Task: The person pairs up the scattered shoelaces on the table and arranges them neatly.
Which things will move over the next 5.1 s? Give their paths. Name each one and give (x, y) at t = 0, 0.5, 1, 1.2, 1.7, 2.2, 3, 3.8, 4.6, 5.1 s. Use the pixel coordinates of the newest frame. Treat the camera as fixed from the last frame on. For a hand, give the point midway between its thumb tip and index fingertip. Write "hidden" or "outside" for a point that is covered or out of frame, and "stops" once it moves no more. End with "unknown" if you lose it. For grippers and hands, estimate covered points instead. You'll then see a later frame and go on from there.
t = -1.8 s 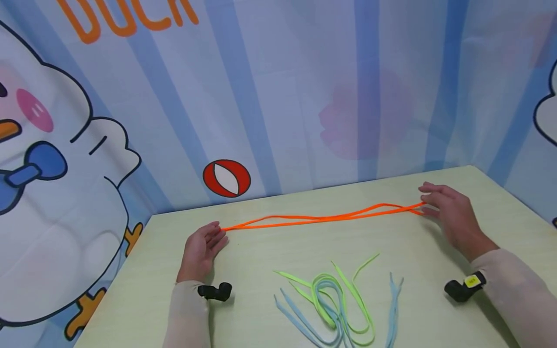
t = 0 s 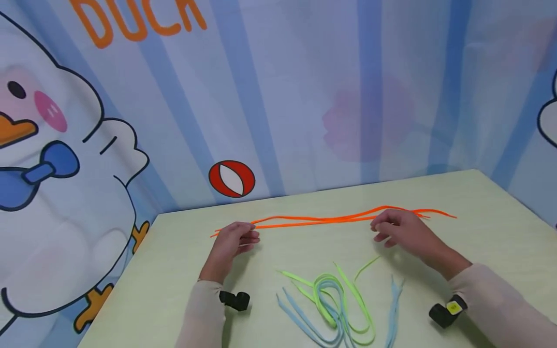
neon green shoelace: (319, 295) (319, 295) (319, 295) (319, 295) (319, 295) (318, 294) (317, 295) (326, 280) (361, 279) (363, 272)
left hand: (254, 223) (270, 230) (285, 240) (292, 245) (301, 251) (305, 256) (316, 259) (296, 243) (275, 230) (264, 225)
right hand: (367, 223) (349, 243) (346, 256) (345, 261) (342, 277) (349, 283) (339, 274) (334, 255) stops

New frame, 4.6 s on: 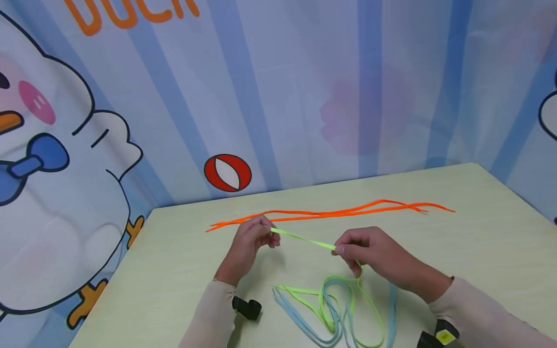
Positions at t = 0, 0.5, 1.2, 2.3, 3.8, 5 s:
neon green shoelace: (358, 274) (359, 267) (363, 258) (355, 216) (342, 200) (334, 205)
left hand: (271, 225) (260, 220) (251, 219) (246, 220) (230, 218) (226, 219)
right hand: (331, 248) (330, 249) (340, 241) (367, 222) (384, 193) (396, 184)

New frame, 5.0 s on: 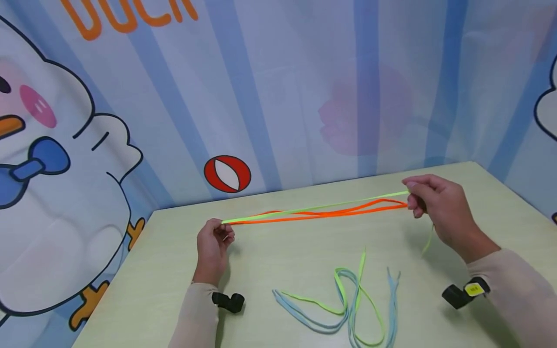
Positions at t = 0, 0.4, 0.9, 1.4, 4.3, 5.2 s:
neon green shoelace: (333, 205) (332, 210) (331, 217) (332, 224) stops
left hand: (226, 220) (224, 219) (224, 221) (222, 226) (216, 226) (227, 224)
right hand: (394, 183) (394, 189) (393, 202) (399, 210) (423, 214) (406, 209)

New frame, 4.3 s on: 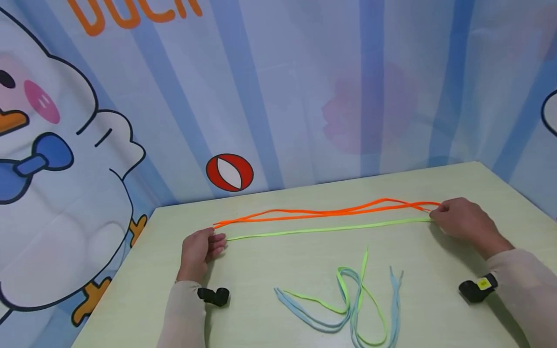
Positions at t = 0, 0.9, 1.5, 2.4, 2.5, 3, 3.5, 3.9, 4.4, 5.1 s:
left hand: (217, 224) (229, 223) (249, 225) (272, 230) (274, 231) (282, 235) (283, 235) (283, 235) (283, 235) (290, 234)
right hand: (427, 216) (410, 211) (392, 219) (360, 247) (358, 250) (359, 257) (362, 257) (364, 257) (363, 257) (352, 247)

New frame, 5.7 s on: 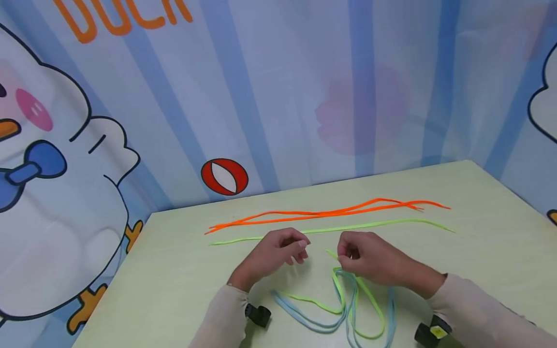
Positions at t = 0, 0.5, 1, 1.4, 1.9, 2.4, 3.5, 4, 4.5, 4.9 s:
neon green shoelace: (356, 298) (355, 300) (355, 299) (355, 299) (355, 299) (355, 298) (366, 298) (374, 280) (374, 258) (369, 245)
left hand: (305, 238) (322, 248) (325, 254) (324, 255) (315, 251) (306, 238) (291, 228) (279, 221) (265, 215) (257, 213)
right hand: (338, 253) (331, 258) (330, 257) (327, 259) (327, 256) (329, 252) (335, 245) (340, 238) (344, 233) (350, 227)

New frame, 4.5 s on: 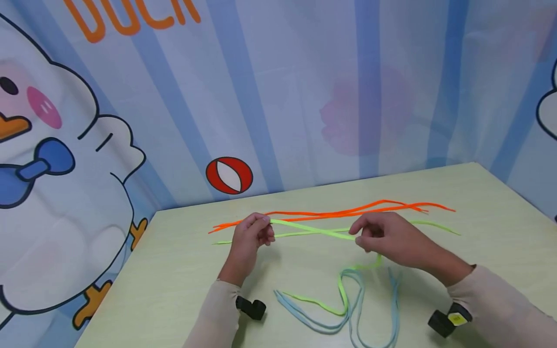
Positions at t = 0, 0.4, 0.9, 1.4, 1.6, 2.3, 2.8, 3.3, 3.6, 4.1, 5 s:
neon green shoelace: (379, 259) (374, 246) (377, 238) (378, 221) (374, 214) (364, 209) (358, 203) (351, 202) (350, 201) (346, 198) (340, 200)
left hand: (270, 215) (261, 212) (256, 212) (252, 212) (251, 212) (247, 212) (246, 212) (242, 212) (241, 213) (239, 213) (234, 214)
right hand: (348, 233) (355, 227) (360, 220) (364, 213) (365, 209) (371, 201) (380, 194) (385, 190) (389, 188) (397, 183) (404, 184)

